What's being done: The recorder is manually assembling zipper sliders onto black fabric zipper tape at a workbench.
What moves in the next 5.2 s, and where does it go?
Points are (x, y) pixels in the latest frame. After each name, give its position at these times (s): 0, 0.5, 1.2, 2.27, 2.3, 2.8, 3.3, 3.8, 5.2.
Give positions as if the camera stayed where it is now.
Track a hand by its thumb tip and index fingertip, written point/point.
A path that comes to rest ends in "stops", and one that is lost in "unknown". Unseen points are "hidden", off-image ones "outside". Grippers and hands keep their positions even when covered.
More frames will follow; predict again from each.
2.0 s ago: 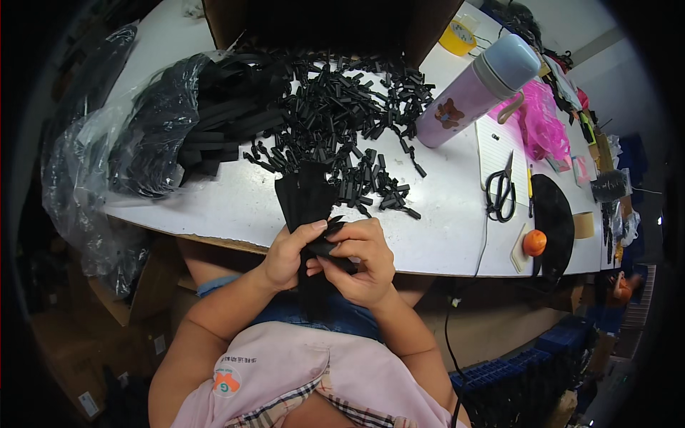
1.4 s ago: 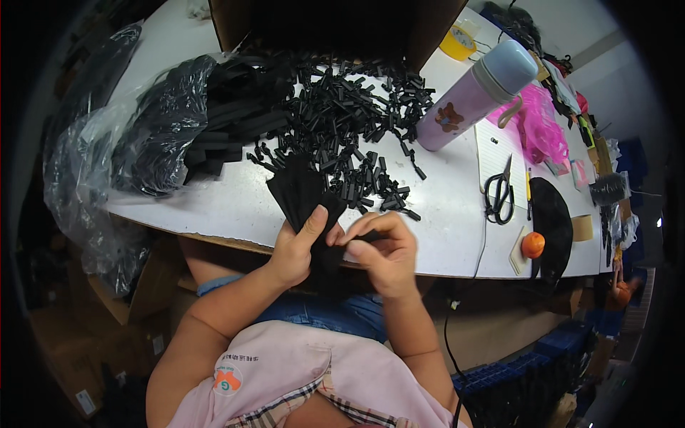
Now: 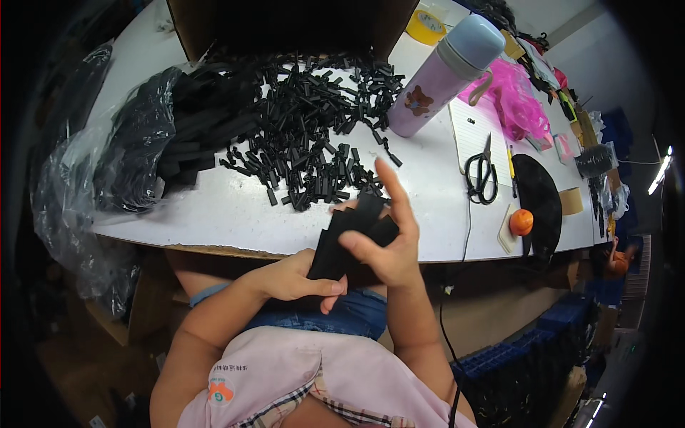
bundle of black zipper tapes: (345, 244) (378, 288) (405, 290) (327, 268) (314, 258) (297, 267) (280, 277) (276, 258) (278, 261)
black zipper slider: hidden (352, 217) (352, 217) (352, 217) (352, 217) (352, 217) (352, 217) (335, 201) (320, 265)
left hand: (343, 292)/(343, 294) (379, 293)/(398, 275) (403, 301)/(419, 284) (353, 296)/(351, 290) (340, 285)/(338, 283) (321, 286)/(325, 271) (315, 281)/(313, 276) (301, 263)/(302, 253) (308, 269)/(313, 255)
right hand: (344, 236)/(352, 187) (405, 146)/(400, 128) (375, 107)/(381, 94) (336, 137)/(356, 123) (335, 143)/(356, 127) (334, 266)/(336, 253) (322, 280)/(321, 277) (338, 205)/(343, 198) (324, 268)/(325, 266)

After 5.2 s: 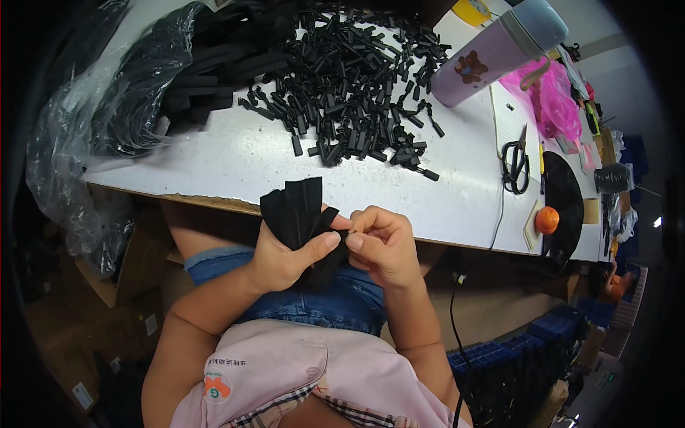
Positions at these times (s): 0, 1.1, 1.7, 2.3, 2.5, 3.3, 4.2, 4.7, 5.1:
bundle of black zipper tapes: (298, 223) (297, 208) (283, 248) (289, 212) (299, 212) (287, 208) (295, 213) (291, 216) (291, 207)
black zipper slider: hidden hidden hidden (347, 172) (337, 193) (339, 215) hidden hidden hidden
left hand: (334, 235)/(342, 220) (326, 226)/(327, 222) (327, 244)/(330, 233) (323, 217)/(324, 212) (330, 213)/(329, 205) (328, 219)/(331, 205) (333, 226)/(338, 209) (331, 222)/(334, 216) (330, 221)/(330, 219)
right hand: (353, 236)/(353, 234) (329, 246)/(337, 223) (338, 239)/(335, 238) (352, 187)/(356, 176) (350, 210)/(352, 197) (344, 224)/(346, 216) (346, 225)/(350, 222) (348, 231)/(357, 217) (331, 258)/(333, 242)

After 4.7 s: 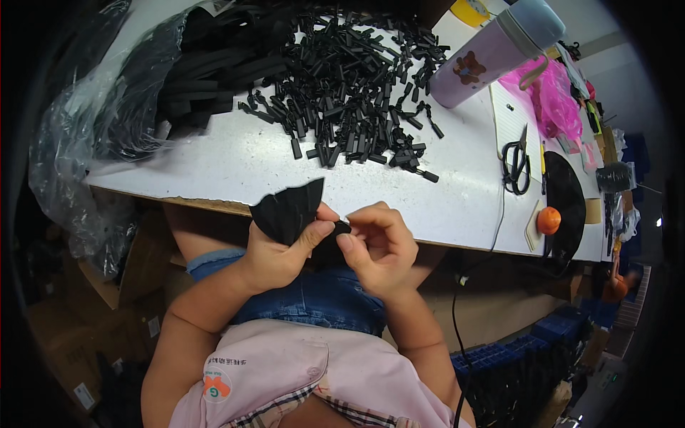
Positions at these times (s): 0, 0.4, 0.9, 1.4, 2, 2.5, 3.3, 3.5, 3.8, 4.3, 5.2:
bundle of black zipper tapes: (289, 218) (289, 210) (296, 219) (288, 218) (284, 214) (294, 208) (302, 209) (298, 213) (292, 222) (297, 213) (295, 221)
black zipper slider: hidden hidden hidden hidden hidden (384, 179) (354, 211) (347, 210) (348, 198) (352, 225) hidden
left hand: (330, 224)/(332, 218) (328, 224)/(328, 221) (335, 242)/(333, 227) (326, 235)/(323, 234) (323, 224)/(324, 221) (333, 220)/(333, 209) (342, 224)/(344, 210) (342, 219)/(344, 203) (342, 218)/(345, 206) (339, 228)/(345, 214) (337, 226)/(336, 230)
right hand: (346, 233)/(355, 219) (330, 260)/(331, 244) (341, 245)/(351, 232) (341, 228)/(341, 222) (381, 165)/(386, 155) (388, 190)/(391, 181) (361, 229)/(361, 214) (358, 226)/(367, 208) (346, 226)/(354, 213) (358, 229)/(358, 227) (346, 237)/(351, 231)

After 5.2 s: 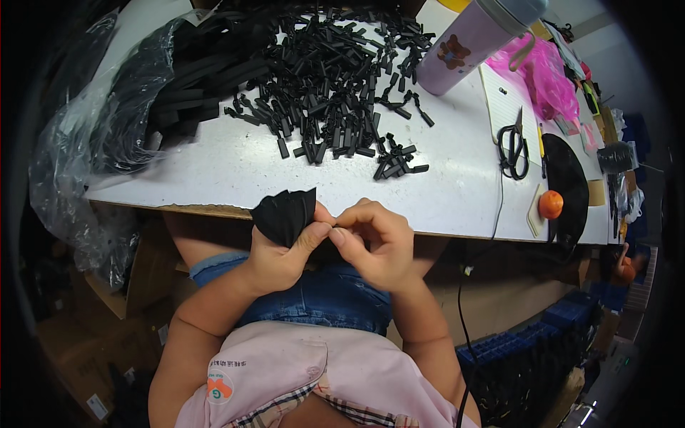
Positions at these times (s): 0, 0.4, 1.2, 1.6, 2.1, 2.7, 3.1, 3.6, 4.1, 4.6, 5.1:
bundle of black zipper tapes: (286, 219) (307, 223) (290, 209) (299, 207) (305, 201) (300, 207) (290, 209) (284, 211) (290, 206) (289, 212) (285, 194)
black zipper slider: hidden hidden hidden hidden (397, 157) (343, 193) (343, 188) (339, 195) (340, 215) hidden hidden
left hand: (328, 222)/(328, 226) (334, 239)/(335, 227) (326, 217)/(330, 209) (329, 211)/(332, 206) (335, 210)/(333, 201) (343, 212)/(343, 208) (339, 215)/(339, 207) (331, 219)/(330, 198) (332, 221)/(339, 203) (333, 223)/(336, 209) (325, 205)/(327, 203)
right hand: (338, 233)/(343, 227) (332, 229)/(342, 200) (395, 161)/(398, 161) (406, 152)/(412, 154) (406, 156)/(405, 151) (359, 208)/(361, 197) (353, 217)/(355, 209) (343, 219)/(347, 210) (345, 227)/(346, 225) (347, 224)/(343, 222) (328, 249)/(334, 234)

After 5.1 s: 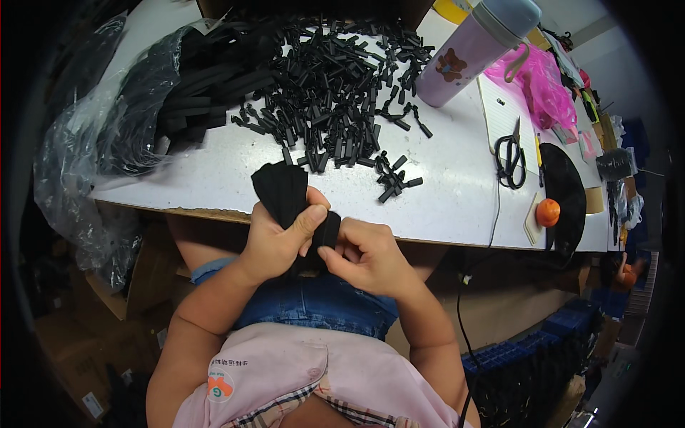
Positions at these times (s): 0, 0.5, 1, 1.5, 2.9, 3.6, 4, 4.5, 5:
bundle of black zipper tapes: (285, 201) (294, 213) (288, 254) (297, 205) (284, 208) (288, 213) (284, 216) (280, 199) (307, 216)
left hand: (323, 211)/(325, 210) (328, 240)/(328, 214) (330, 236)/(328, 229) (325, 215)/(331, 216) (325, 223)/(329, 209) (330, 220)/(337, 205) (328, 223)/(332, 211) (314, 208)/(317, 208) (334, 241)/(336, 228)
right hand: (326, 255)/(331, 240) (338, 234)/(345, 233) (340, 229)/(336, 235) (385, 151)/(387, 148) (346, 225)/(349, 222) (341, 227)/(339, 225) (342, 226)/(336, 229) (320, 248)/(325, 232) (330, 235)/(338, 218)

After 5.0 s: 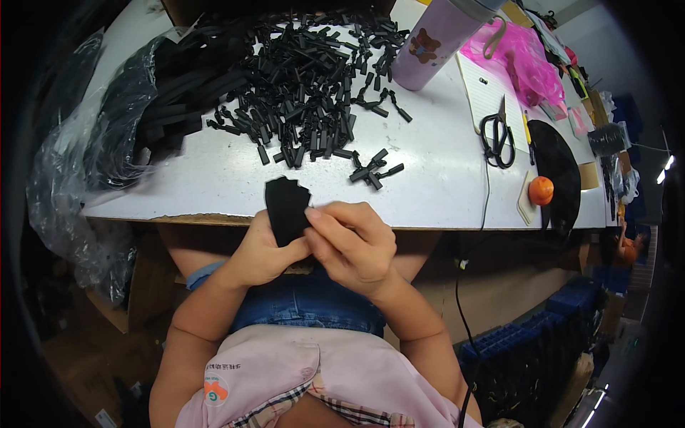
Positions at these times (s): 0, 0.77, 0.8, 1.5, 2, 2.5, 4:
bundle of black zipper tapes: (288, 212) (284, 257) (286, 259) (288, 215) (291, 220) (280, 213) (278, 210)
black zipper slider: (374, 180) (374, 180) (374, 180) (344, 187) (339, 191) (312, 179) hidden
left hand: (317, 236)/(319, 222) (321, 233)/(320, 225) (324, 238)/(323, 228) (326, 220)/(323, 214) (327, 225)/(323, 216) (324, 217)/(322, 193) (323, 218)/(326, 203)
right hand: (312, 230)/(317, 212) (329, 227)/(323, 226) (331, 228)/(325, 226) (353, 198)/(348, 191) (348, 202)/(342, 195) (332, 201)/(331, 191) (333, 218)/(337, 216)

